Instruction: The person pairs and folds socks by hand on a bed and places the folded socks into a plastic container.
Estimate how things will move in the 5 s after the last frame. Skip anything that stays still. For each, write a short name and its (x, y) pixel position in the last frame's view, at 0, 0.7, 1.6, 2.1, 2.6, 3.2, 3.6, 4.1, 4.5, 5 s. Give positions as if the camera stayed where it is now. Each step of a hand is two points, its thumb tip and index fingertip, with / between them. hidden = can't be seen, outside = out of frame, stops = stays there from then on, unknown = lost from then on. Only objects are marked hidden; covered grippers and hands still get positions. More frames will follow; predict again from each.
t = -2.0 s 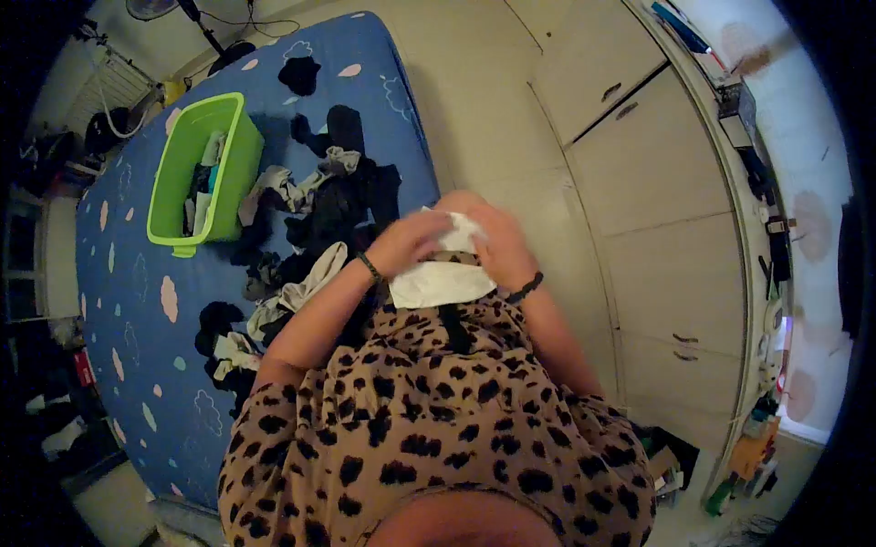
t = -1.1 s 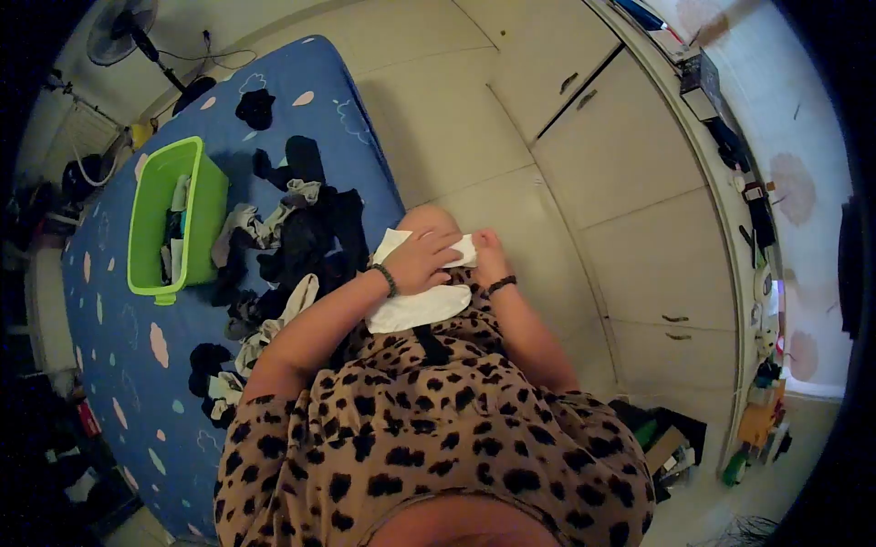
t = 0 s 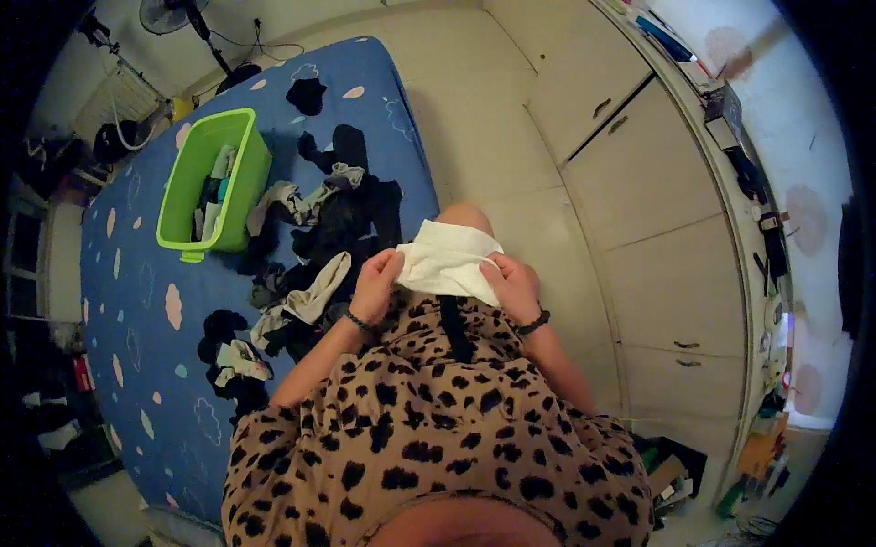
white sock: (457, 238) (457, 238) (457, 238) (457, 238) (457, 238) (457, 238) (469, 239) (464, 236) (466, 246) (474, 248)
white sock: (446, 272) (430, 284) (419, 297) (422, 269) (446, 266) (457, 262) (465, 249) (460, 246) (460, 254) (471, 252)
left hand: (405, 260)/(413, 258) (429, 287)/(430, 271) (398, 298)/(398, 286) (380, 253)/(385, 265) (384, 262)/(395, 265) (417, 240)/(418, 247) (431, 230)/(427, 233) (423, 222)/(422, 233) (417, 233)/(414, 237) (455, 284)/(474, 252)
right hand: (481, 268)/(480, 269) (436, 297)/(441, 285) (424, 284)/(428, 275) (453, 270)/(456, 259) (503, 242)/(498, 242) (513, 250)/(514, 248) (514, 245)/(518, 247) (498, 243)/(495, 245) (509, 233)/(511, 233) (495, 249)/(494, 251)

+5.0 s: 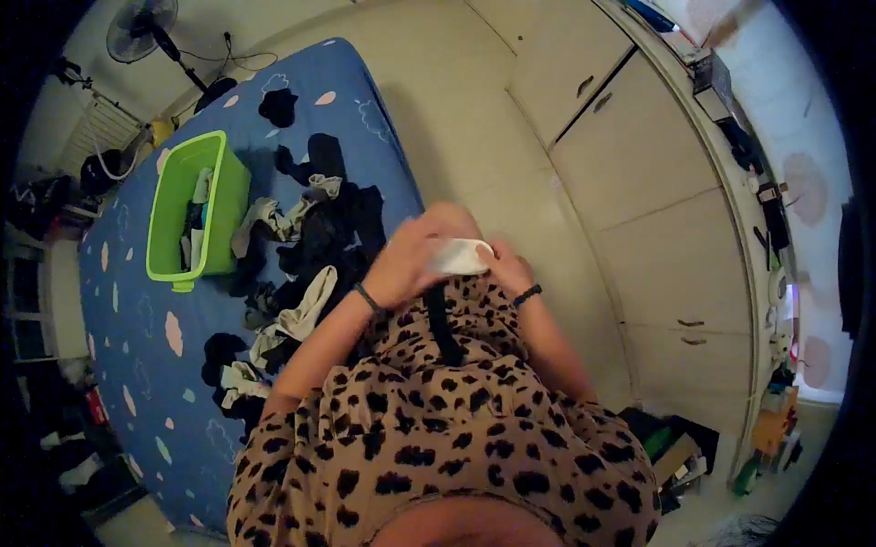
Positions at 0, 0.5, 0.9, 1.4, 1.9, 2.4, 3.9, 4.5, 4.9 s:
white sock: (452, 256) (430, 259) (440, 234) (425, 246) (418, 239) (423, 224) (137, 196) (217, 171) (225, 174)
white sock: (452, 257) (433, 259) (445, 231) (429, 245) (429, 236) (433, 221) (142, 194) (220, 171) (227, 174)
left hand: (438, 291)/(455, 258) (442, 302)/(448, 282) (431, 235)/(450, 222) (433, 302)/(434, 289) (434, 277)/(430, 271) (443, 255)/(440, 243) (151, 191)/(143, 188) (224, 163)/(225, 172) (230, 176)/(233, 176)
right hand: (479, 250)/(478, 250) (481, 253)/(480, 252) (467, 282)/(466, 255) (451, 289)/(447, 283) (441, 272)/(442, 258) (447, 254)/(449, 246) (332, 225)/(326, 213) (352, 254)/(347, 245) (346, 255)/(340, 246)

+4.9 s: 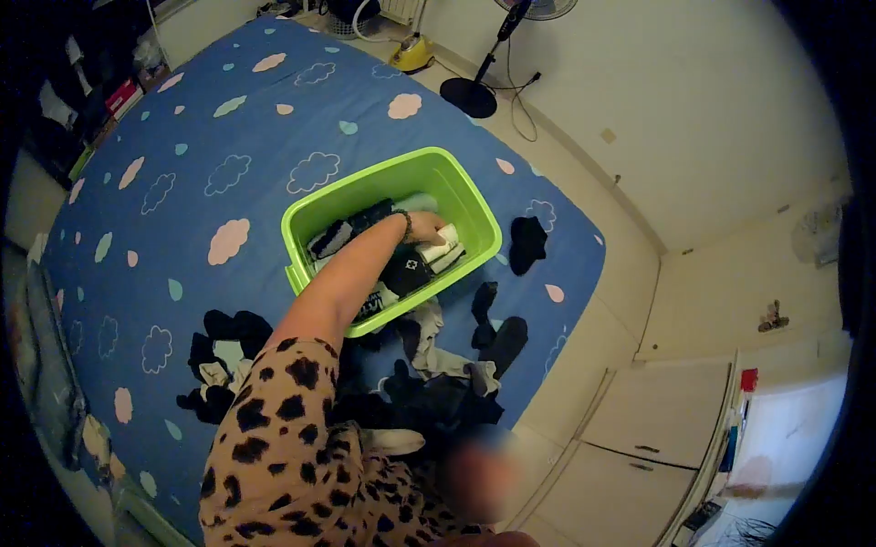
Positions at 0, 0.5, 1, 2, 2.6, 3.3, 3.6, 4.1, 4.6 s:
leaf-print sock: (222, 358) (222, 358) (222, 358) (222, 358) (218, 374) (383, 479) (452, 505) (499, 521) (499, 521)
leaf-print sock: (241, 372) (241, 372) (241, 372) (241, 372) (241, 372) (241, 372) (250, 369) (381, 460) (480, 537)
plain beige sock: (391, 442) (391, 442) (391, 442) (365, 470) (326, 457) stops
left hand: (443, 249)/(440, 240) (440, 239)/(440, 224) (439, 243)/(446, 225) (352, 465)/(346, 459) (206, 365)/(213, 360) (341, 445)/(352, 431) (259, 387)/(240, 369) (387, 475)/(393, 445) (454, 521)/(475, 501)
right hand: (456, 460)/(460, 452) (458, 464)/(462, 457) outside (420, 492)/(419, 483) (415, 485)/(416, 479) (409, 483)/(404, 470) (477, 492)/(465, 480) (501, 514)/(515, 511) (490, 531)/(494, 518)

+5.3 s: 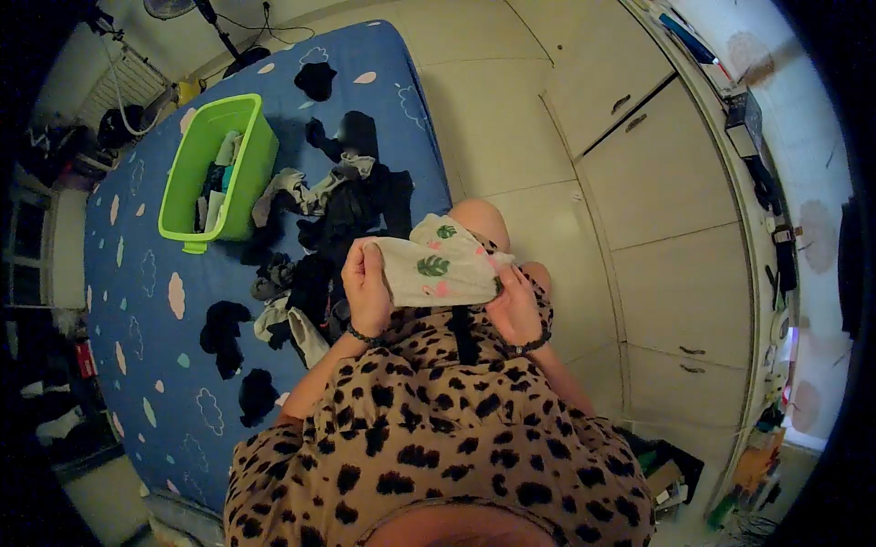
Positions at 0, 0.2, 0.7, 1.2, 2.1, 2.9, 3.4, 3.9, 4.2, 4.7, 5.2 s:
leaf-print sock: (449, 232) (449, 232) (449, 232) (473, 246) (462, 262) (447, 295) (443, 297) (444, 298) (448, 305) stops
leaf-print sock: (434, 272) (433, 280) (445, 313) (445, 313) (445, 313) (445, 313) (445, 313) (445, 313) (445, 313) (451, 312) (453, 309)
left hand: (373, 245)/(384, 251) (366, 242)/(380, 249) (377, 251)/(370, 238) (408, 204)/(408, 208) (411, 246)/(416, 234) (385, 302)/(396, 297) (390, 292)/(391, 286) (394, 281)/(392, 286) (392, 273)/(391, 278) (407, 284)/(403, 271) (415, 286)/(416, 271)
right hand: (489, 277)/(487, 264) (490, 292)/(489, 274) (515, 279)/(521, 272) (505, 244)/(511, 240) (501, 258)/(499, 251) (504, 309)/(501, 304) (496, 328)/(491, 322) (489, 292)/(492, 293) (494, 302)/(500, 302) (495, 307)/(502, 308) (492, 309)/(496, 313)

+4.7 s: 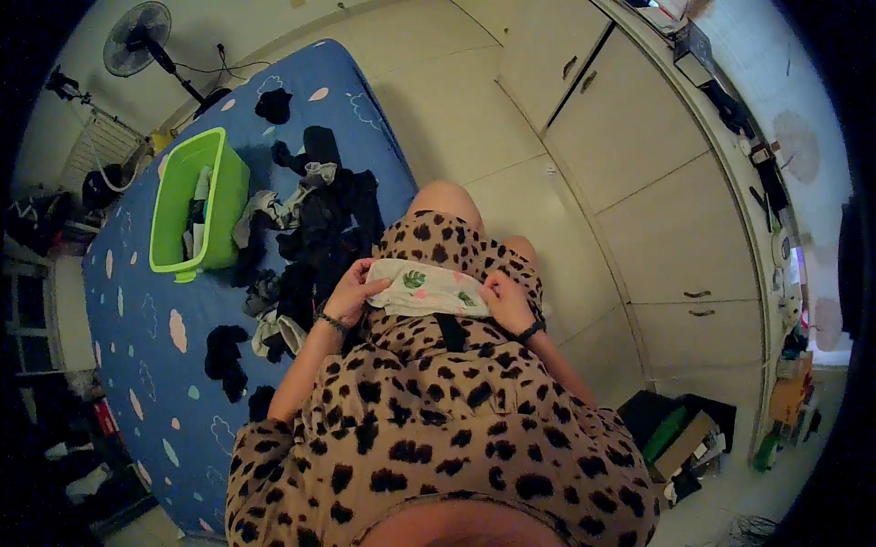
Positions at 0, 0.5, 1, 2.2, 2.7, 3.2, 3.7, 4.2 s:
leaf-print sock: (427, 289) (426, 288) (431, 281) (438, 225) (432, 221) (433, 214) (429, 208) (427, 199)
leaf-print sock: (427, 297) (427, 293) (427, 284) (431, 223) (428, 220) (429, 213) (424, 206) (419, 197)
left hand: (387, 279)/(381, 267) (393, 279)/(393, 264) (379, 262)/(381, 245) (444, 281)/(451, 263) (442, 274)/(439, 258) (436, 255)/(435, 242) (428, 235)/(422, 222) (420, 210)/(413, 201)
right hand: (482, 288)/(489, 288) (477, 290)/(484, 294) (487, 272)/(487, 263) (479, 273)/(475, 269) (457, 263)/(458, 259) (458, 251)/(457, 242) (451, 229)/(453, 219) (438, 209)/(434, 195)

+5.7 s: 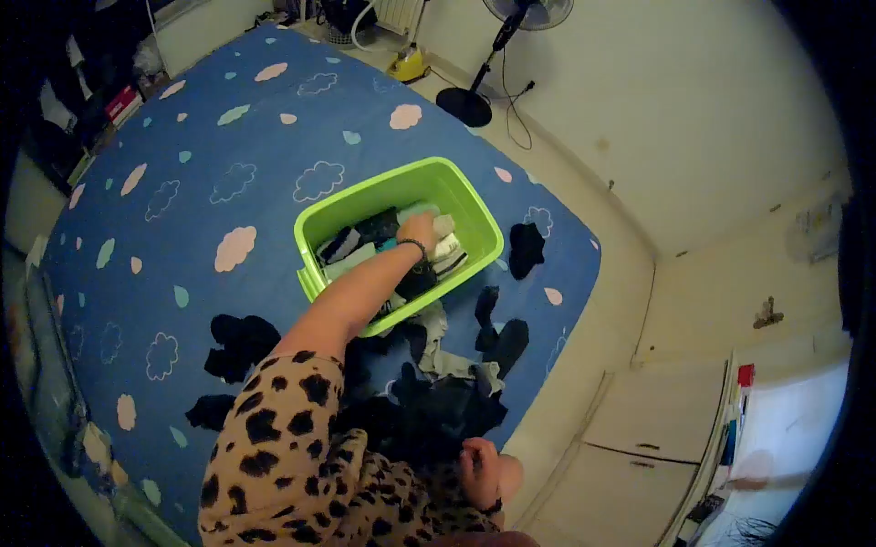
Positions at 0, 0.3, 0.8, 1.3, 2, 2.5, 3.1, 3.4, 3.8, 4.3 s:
small black sock: (526, 249) (526, 249) (526, 249) (526, 249) (526, 249) (526, 249) (515, 261) (501, 242) (500, 250) (500, 250)
dark gray sock: (509, 345) (509, 345) (509, 345) (509, 345) (496, 349) (503, 343) (507, 341) (507, 341) (483, 324) (410, 339)
pile of dark and gray socks: (424, 399) (424, 399) (424, 399) (424, 399) (424, 399) (424, 399) (424, 399) (424, 399) (409, 396) (375, 404)
left hand: (440, 228)/(432, 221) (436, 226)/(430, 220) (427, 388)/(426, 395) (416, 376)/(417, 399) (420, 381)/(420, 404) (421, 380)/(423, 402) (419, 382)/(420, 402) (420, 381)/(423, 402) (463, 407)/(450, 398) (457, 432)/(430, 432)
right hand: (463, 453)/(468, 445) (471, 459)/(472, 451) (495, 499)/(498, 495) (536, 449)/(536, 447) (509, 351)/(506, 336) (517, 333)/(517, 323) (508, 257)/(507, 247) (508, 255)/(506, 224) (494, 350)/(473, 341) (437, 345)/(412, 338)

